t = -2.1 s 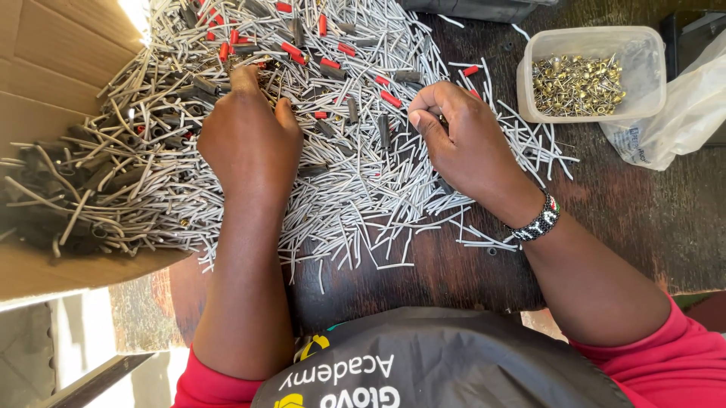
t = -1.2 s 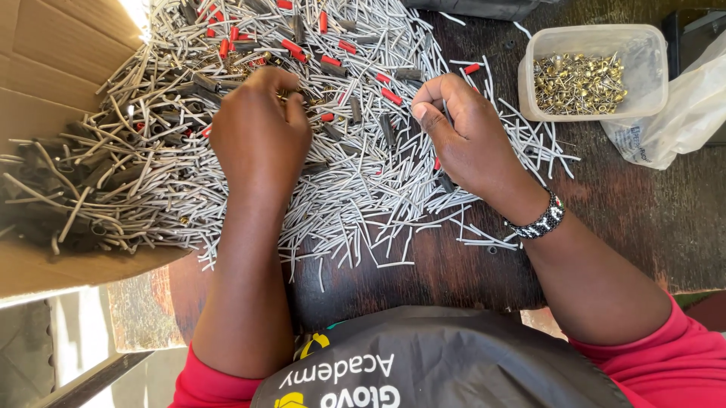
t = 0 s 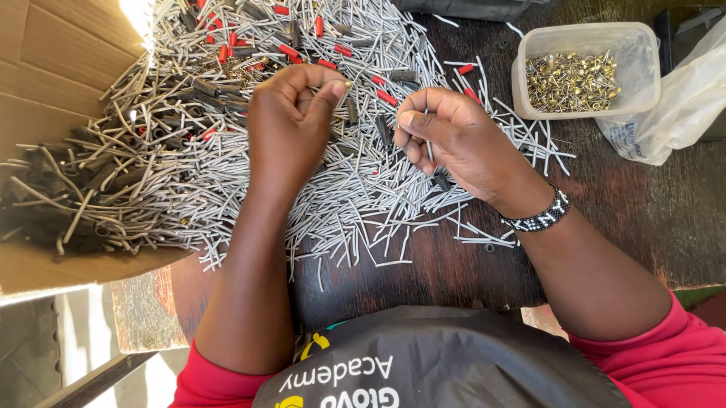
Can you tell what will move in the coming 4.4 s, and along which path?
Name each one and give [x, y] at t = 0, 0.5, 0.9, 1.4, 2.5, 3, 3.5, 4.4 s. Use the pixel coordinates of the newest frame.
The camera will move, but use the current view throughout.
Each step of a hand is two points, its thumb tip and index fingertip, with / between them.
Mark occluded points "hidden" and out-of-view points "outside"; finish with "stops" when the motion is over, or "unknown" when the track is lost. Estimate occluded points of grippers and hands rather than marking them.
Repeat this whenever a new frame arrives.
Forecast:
few small brass pins: hidden [401, 131] [450, 82] hidden hidden hidden hidden hidden
short grey wire piece: [429, 146] [415, 143] [464, 99] [615, 26] hidden hidden hidden hidden
left hand: [340, 82]/[344, 88] [395, 116]/[406, 109] [381, 103]/[380, 106] [380, 107]/[380, 105] [303, 106]/[299, 110] [310, 103]/[308, 112] [228, 98]/[225, 91] [333, 130]/[331, 101]
right hand: [403, 117]/[402, 125] [411, 127]/[385, 116] [457, 95]/[433, 62] [609, 43]/[572, 4] outside [335, 147]/[303, 119] [346, 145]/[354, 142] [386, 136]/[388, 134]

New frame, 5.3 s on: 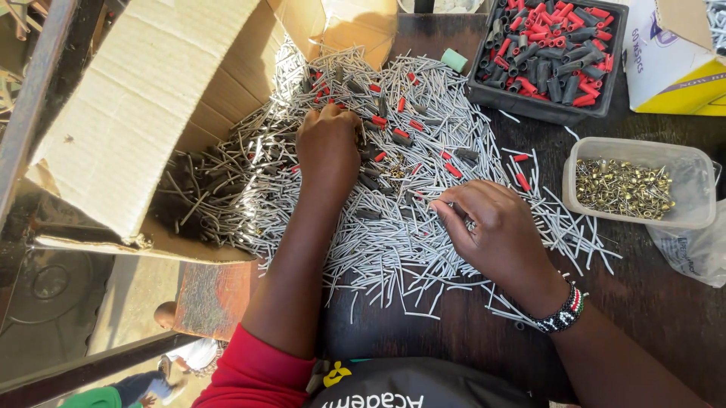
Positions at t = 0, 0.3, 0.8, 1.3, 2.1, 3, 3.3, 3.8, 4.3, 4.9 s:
left hand: [348, 136]/[356, 129] [355, 136]/[365, 132] [402, 149]/[403, 143] [463, 179]/[467, 169] [461, 197]/[455, 201] [338, 143]/[337, 140] [349, 144]/[341, 145] [359, 128]/[355, 137] [424, 149]/[427, 150] [455, 172]/[459, 164]
right hand: [437, 200]/[438, 202] [436, 201]/[438, 202] [452, 192]/[440, 195] [486, 166]/[454, 173] [488, 168]/[456, 165] [499, 163]/[472, 169] [497, 163]/[471, 170] [491, 167]/[466, 174] [482, 170]/[457, 173] [477, 172]/[453, 174]

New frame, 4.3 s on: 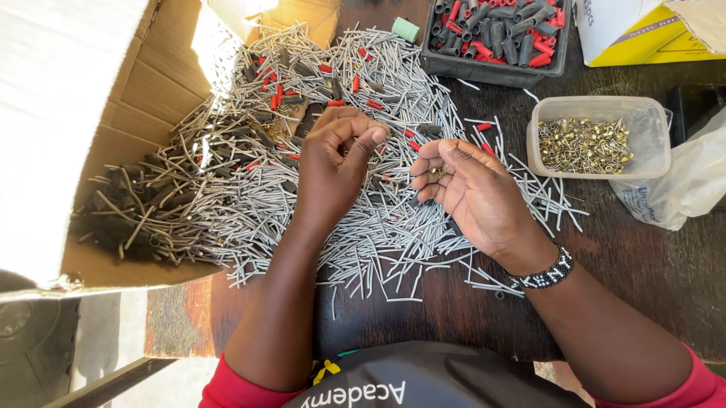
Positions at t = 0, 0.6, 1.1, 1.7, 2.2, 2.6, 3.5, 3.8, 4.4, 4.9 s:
bunch of small brass pins: [437, 171] [431, 173] [438, 169] [437, 172] [426, 177] [438, 176] [437, 177] [436, 178] [423, 180] [428, 188]
left hand: [382, 129]/[386, 130] [418, 150]/[420, 142] [358, 149]/[358, 138] [351, 140]/[354, 142] [410, 149]/[414, 140] [342, 135]/[346, 131] [345, 155]/[347, 154] [351, 137]/[352, 138] [406, 157]/[412, 148] [345, 124]/[352, 121]
right hand: [446, 144]/[421, 150] [441, 146]/[417, 152] [444, 146]/[425, 151] [439, 148]/[422, 155] [438, 149]/[411, 156] [447, 146]/[421, 154] [440, 150]/[420, 155] [439, 150]/[418, 156] [435, 151]/[401, 155] [420, 174]/[405, 159]

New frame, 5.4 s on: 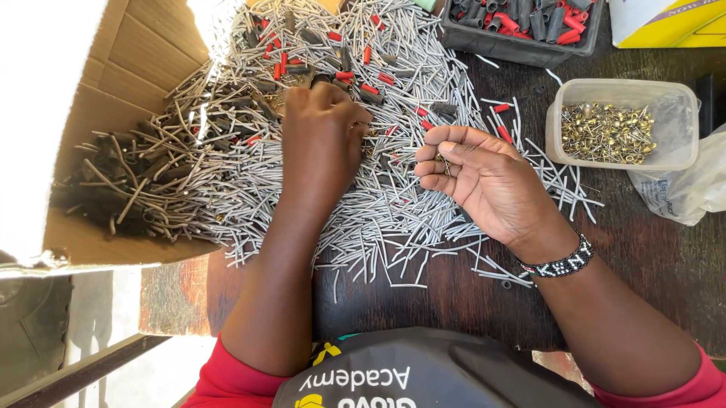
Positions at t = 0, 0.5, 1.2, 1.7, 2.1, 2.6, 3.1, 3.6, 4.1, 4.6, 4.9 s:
left hand: [357, 126]/[369, 124] [340, 120]/[352, 119] [330, 129]/[350, 124] [331, 133]/[347, 133] [425, 150]/[434, 152] [329, 115]/[337, 109] [351, 141]/[338, 143] [344, 120]/[336, 128] [332, 106]/[332, 108] [340, 133]/[331, 134] [349, 117]/[346, 124]
right hand: [444, 150]/[428, 137] [444, 150]/[430, 140] [443, 151]/[430, 142] [443, 151]/[430, 142] [445, 139]/[432, 149] [451, 141]/[428, 143] [450, 142]/[429, 143] [449, 141]/[430, 142] [447, 142]/[418, 149] stops

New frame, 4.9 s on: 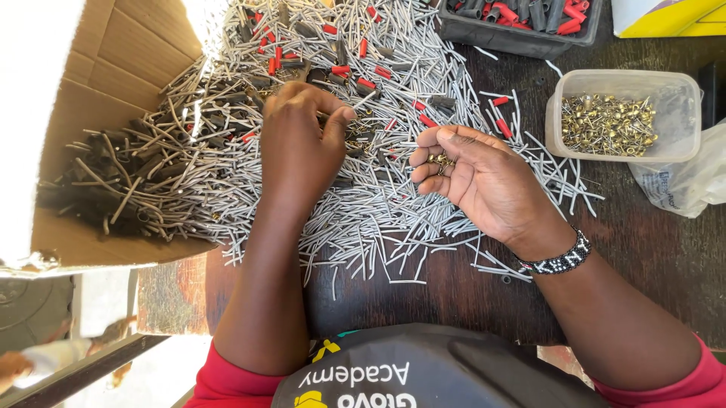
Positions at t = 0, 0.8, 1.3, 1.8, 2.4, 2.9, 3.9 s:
left hand: [345, 112]/[342, 118] [343, 108]/[346, 106] [352, 130]/[343, 133] [417, 135]/[419, 133] [357, 122]/[362, 125] [363, 123]/[370, 126] [354, 127]/[368, 130]

